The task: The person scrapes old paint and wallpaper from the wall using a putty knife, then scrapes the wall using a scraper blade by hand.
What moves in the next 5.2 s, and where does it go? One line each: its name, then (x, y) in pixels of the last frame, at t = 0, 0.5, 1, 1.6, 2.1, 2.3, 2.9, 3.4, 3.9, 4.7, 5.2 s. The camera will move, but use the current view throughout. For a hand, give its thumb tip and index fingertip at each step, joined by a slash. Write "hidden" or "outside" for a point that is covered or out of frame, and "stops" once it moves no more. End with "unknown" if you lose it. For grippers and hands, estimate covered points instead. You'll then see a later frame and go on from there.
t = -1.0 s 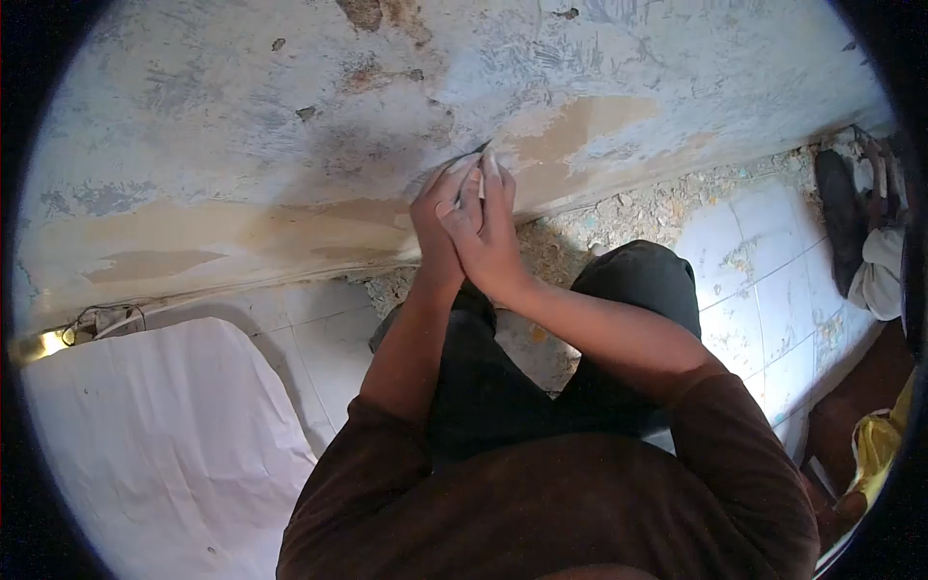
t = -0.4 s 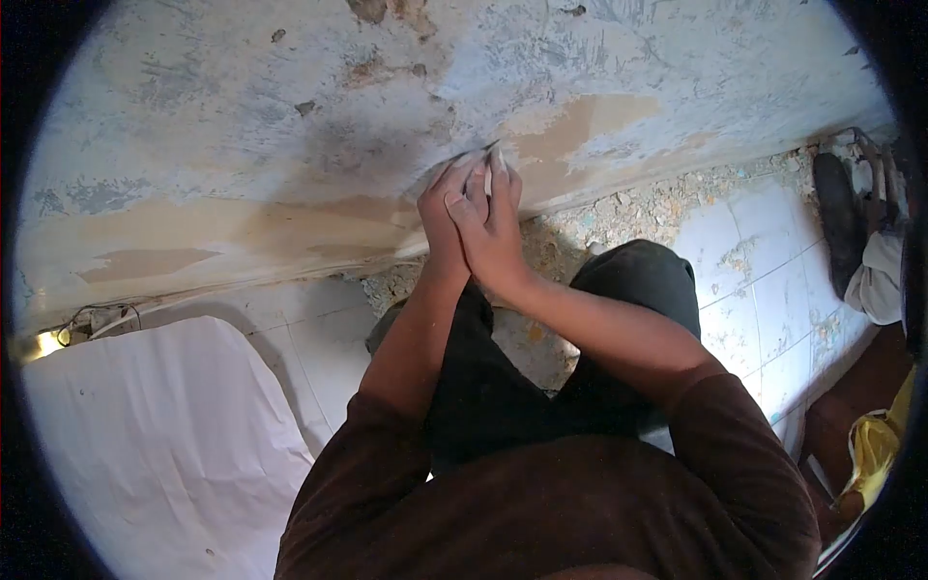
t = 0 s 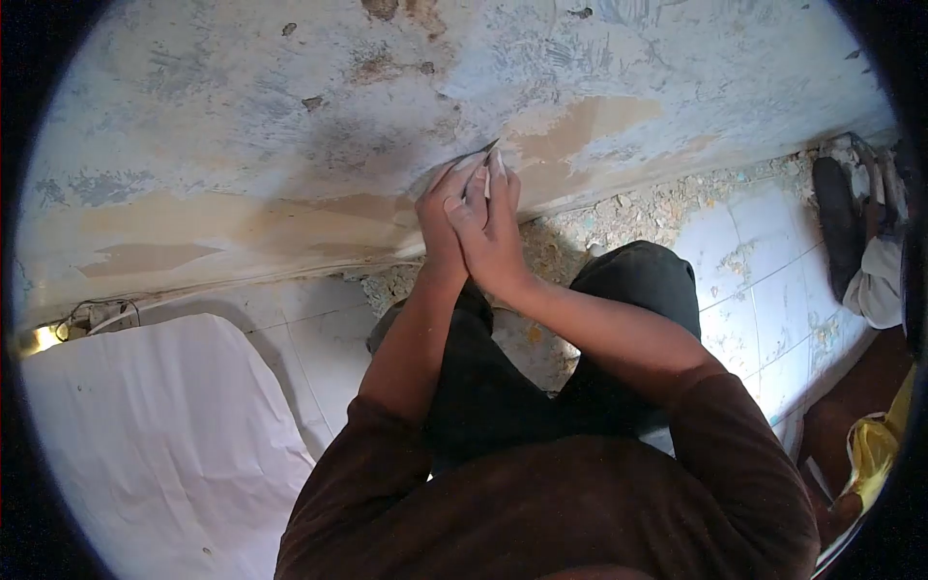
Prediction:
thin metal scraper blade: (478, 151) (480, 150) (482, 147) (487, 144) (490, 144) (488, 146) (487, 148) (488, 148) (501, 152) (483, 151) (477, 152)
left hand: (480, 171)/(482, 152) (482, 171)/(482, 151) (482, 166)/(482, 150) (486, 169)/(484, 150) (495, 167)/(495, 147) (490, 170)/(491, 150) (484, 167)/(486, 151) (483, 168)/(486, 155) (499, 175)/(501, 156) (483, 179)/(482, 157) (482, 177)/(481, 159)
right hand: (453, 201)/(499, 155) (456, 201)/(501, 155) (457, 200)/(502, 152) (453, 202)/(502, 151) (460, 198)/(508, 151) (458, 200)/(509, 151) (457, 199)/(503, 155) (458, 199)/(504, 154) (475, 189)/(510, 160) (447, 203)/(489, 160) (450, 201)/(491, 160)

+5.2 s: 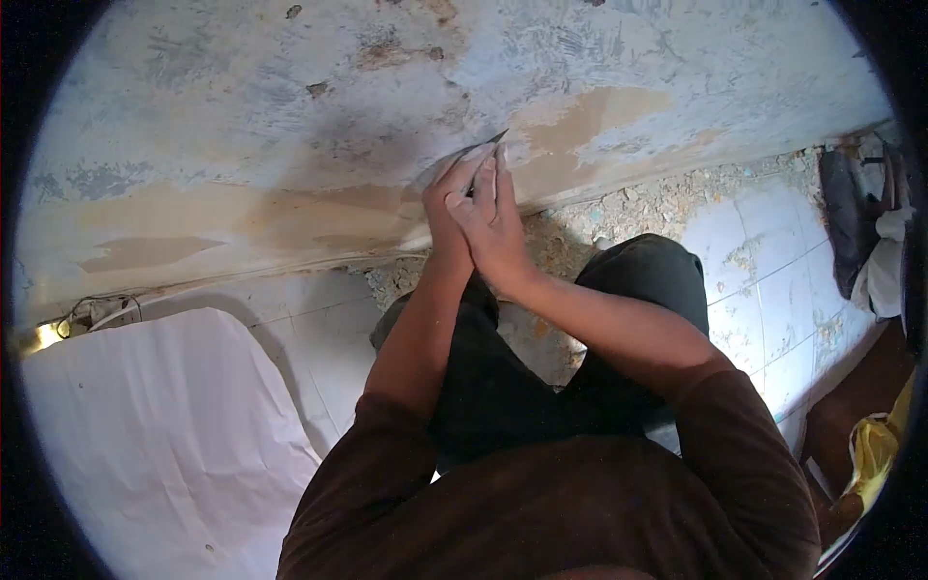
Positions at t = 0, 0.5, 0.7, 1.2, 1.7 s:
thin metal scraper blade: (486, 142) (493, 140) (517, 142) (513, 143) (509, 144)
left hand: (490, 168)/(489, 148) (492, 163)/(491, 145) (508, 162)/(511, 144) stops
right hand: (458, 191)/(500, 150) (458, 190)/(499, 148) (473, 183)/(509, 149) (479, 175)/(515, 144) (468, 183)/(489, 165)

